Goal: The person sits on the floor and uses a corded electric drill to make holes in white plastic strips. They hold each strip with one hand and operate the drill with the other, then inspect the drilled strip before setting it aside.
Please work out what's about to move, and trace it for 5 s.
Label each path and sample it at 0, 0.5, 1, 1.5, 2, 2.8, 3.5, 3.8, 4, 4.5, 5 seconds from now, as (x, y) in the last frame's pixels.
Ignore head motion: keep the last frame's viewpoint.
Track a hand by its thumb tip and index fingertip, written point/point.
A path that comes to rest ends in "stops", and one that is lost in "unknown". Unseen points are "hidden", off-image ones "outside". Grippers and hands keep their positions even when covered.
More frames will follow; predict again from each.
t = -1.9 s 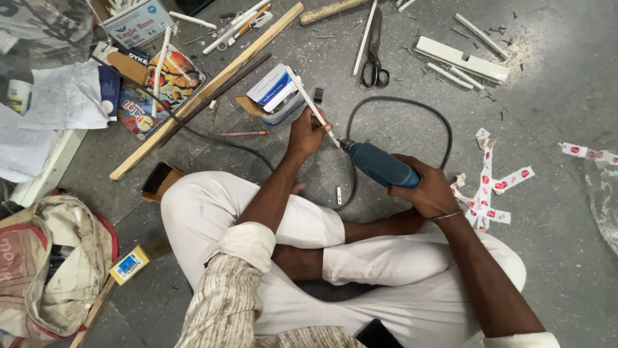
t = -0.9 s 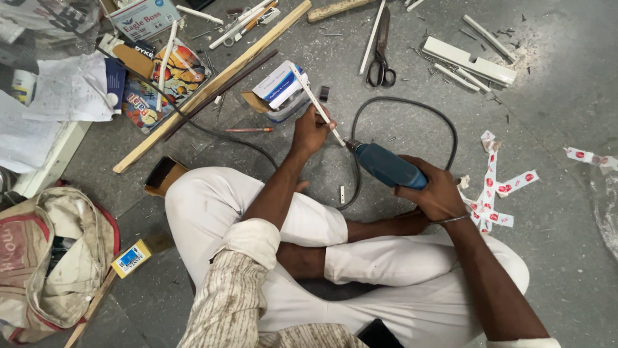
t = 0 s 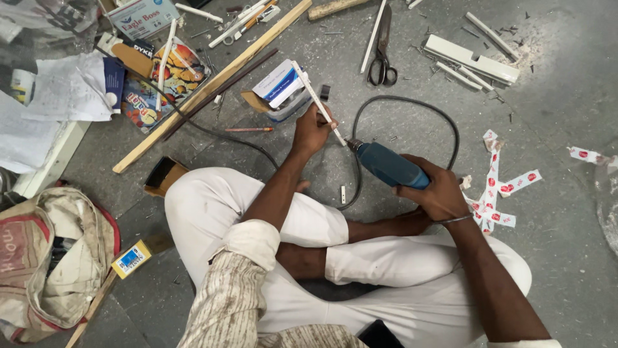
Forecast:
white plastic strip: (320, 103) (320, 103) (319, 104) (320, 105) (321, 104) (318, 105) (320, 104) (320, 103) (320, 105) (310, 110) (303, 115)
left hand: (335, 124)/(328, 115) (334, 125)/(328, 115) (334, 125)/(328, 115) (334, 126)/(329, 116) (336, 126)/(330, 115) (333, 126)/(327, 116) (335, 124)/(329, 115) (334, 125)/(327, 115) (334, 123)/(328, 113) (328, 120)/(315, 112) (331, 115)/(336, 123)
right hand: (395, 191)/(402, 158) (395, 191)/(402, 157) (393, 190)/(401, 157) (392, 191)/(402, 159) (386, 190)/(396, 158) (381, 191)/(392, 157) (389, 192)/(399, 158) (395, 193)/(402, 161) (395, 192)/(404, 159) (396, 190)/(403, 157) (393, 197)/(400, 152)

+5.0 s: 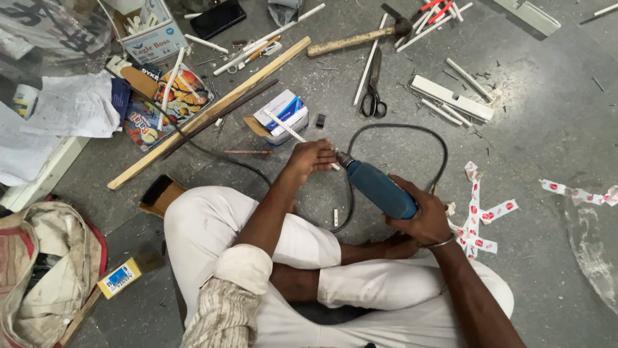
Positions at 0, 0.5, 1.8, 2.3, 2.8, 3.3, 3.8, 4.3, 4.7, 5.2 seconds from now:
blue corded electric drill: (378, 189) (390, 180) (389, 190) stops
white plastic strip: (301, 139) (307, 140) (299, 146) (300, 148) (287, 149) (305, 153) stops
left hand: (327, 140)/(332, 148) (334, 161)/(329, 162) (315, 164)/(316, 165) (312, 168)/(313, 166) (310, 162)/(312, 159) (282, 129)/(284, 126) (298, 139)/(307, 134) (304, 145)/(305, 143) (301, 140)/(301, 141) (299, 141)/(301, 142)
right hand: (388, 218)/(393, 176) (392, 208)/(397, 167) (308, 262)/(304, 240) (320, 265)/(313, 235) (424, 231)/(427, 206) (430, 217)/(425, 200) (414, 203)/(410, 187) (409, 203)/(405, 188) (410, 203)/(408, 188) (411, 198)/(411, 183)

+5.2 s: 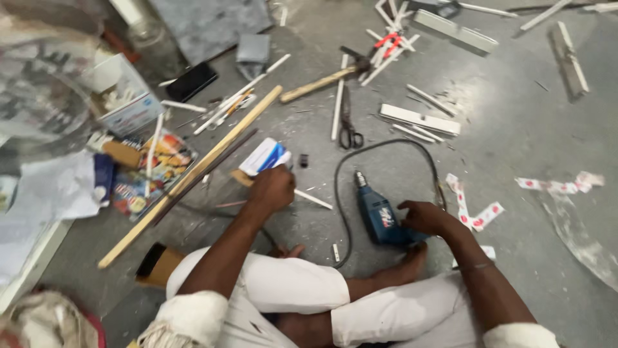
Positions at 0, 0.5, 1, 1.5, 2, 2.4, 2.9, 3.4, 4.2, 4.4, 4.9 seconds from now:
left hand: (288, 187)/(289, 187) (288, 189)/(292, 188) (357, 195)/(370, 190) (372, 266)/(381, 299) (361, 296)/(372, 328) (372, 309)/(390, 337) (376, 309)/(396, 334) (371, 304)/(390, 331) (363, 296)/(382, 316) (364, 293)/(379, 304) (360, 294)/(377, 321)
right hand: (404, 224)/(401, 209) (402, 224)/(400, 208) (395, 200)/(392, 186) (395, 300)/(410, 290) (377, 327)/(397, 314) (387, 331)/(413, 330) (388, 317)/(415, 325) (391, 318)/(410, 323) (429, 308)/(416, 301) (428, 304)/(416, 295) (466, 286)/(438, 315)

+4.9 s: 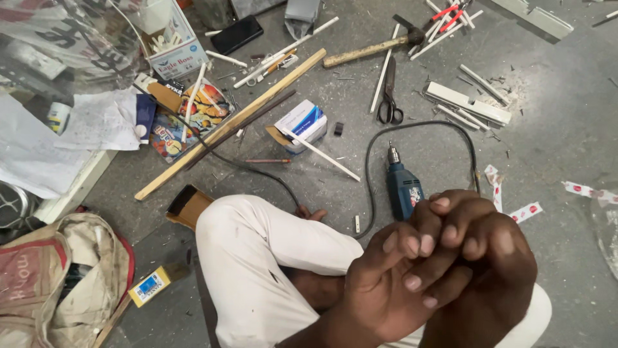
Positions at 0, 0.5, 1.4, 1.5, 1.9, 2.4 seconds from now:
left hand: (391, 240)/(407, 266) (381, 234)/(398, 251) (389, 239)/(393, 254) (392, 240)/(405, 244) (382, 237)/(389, 245) (363, 221)/(383, 225)
right hand: (508, 245)/(470, 271) (480, 238)/(439, 236) (396, 251)/(413, 236) (392, 248)/(409, 230) (395, 244)/(406, 228) (433, 243)/(439, 228)

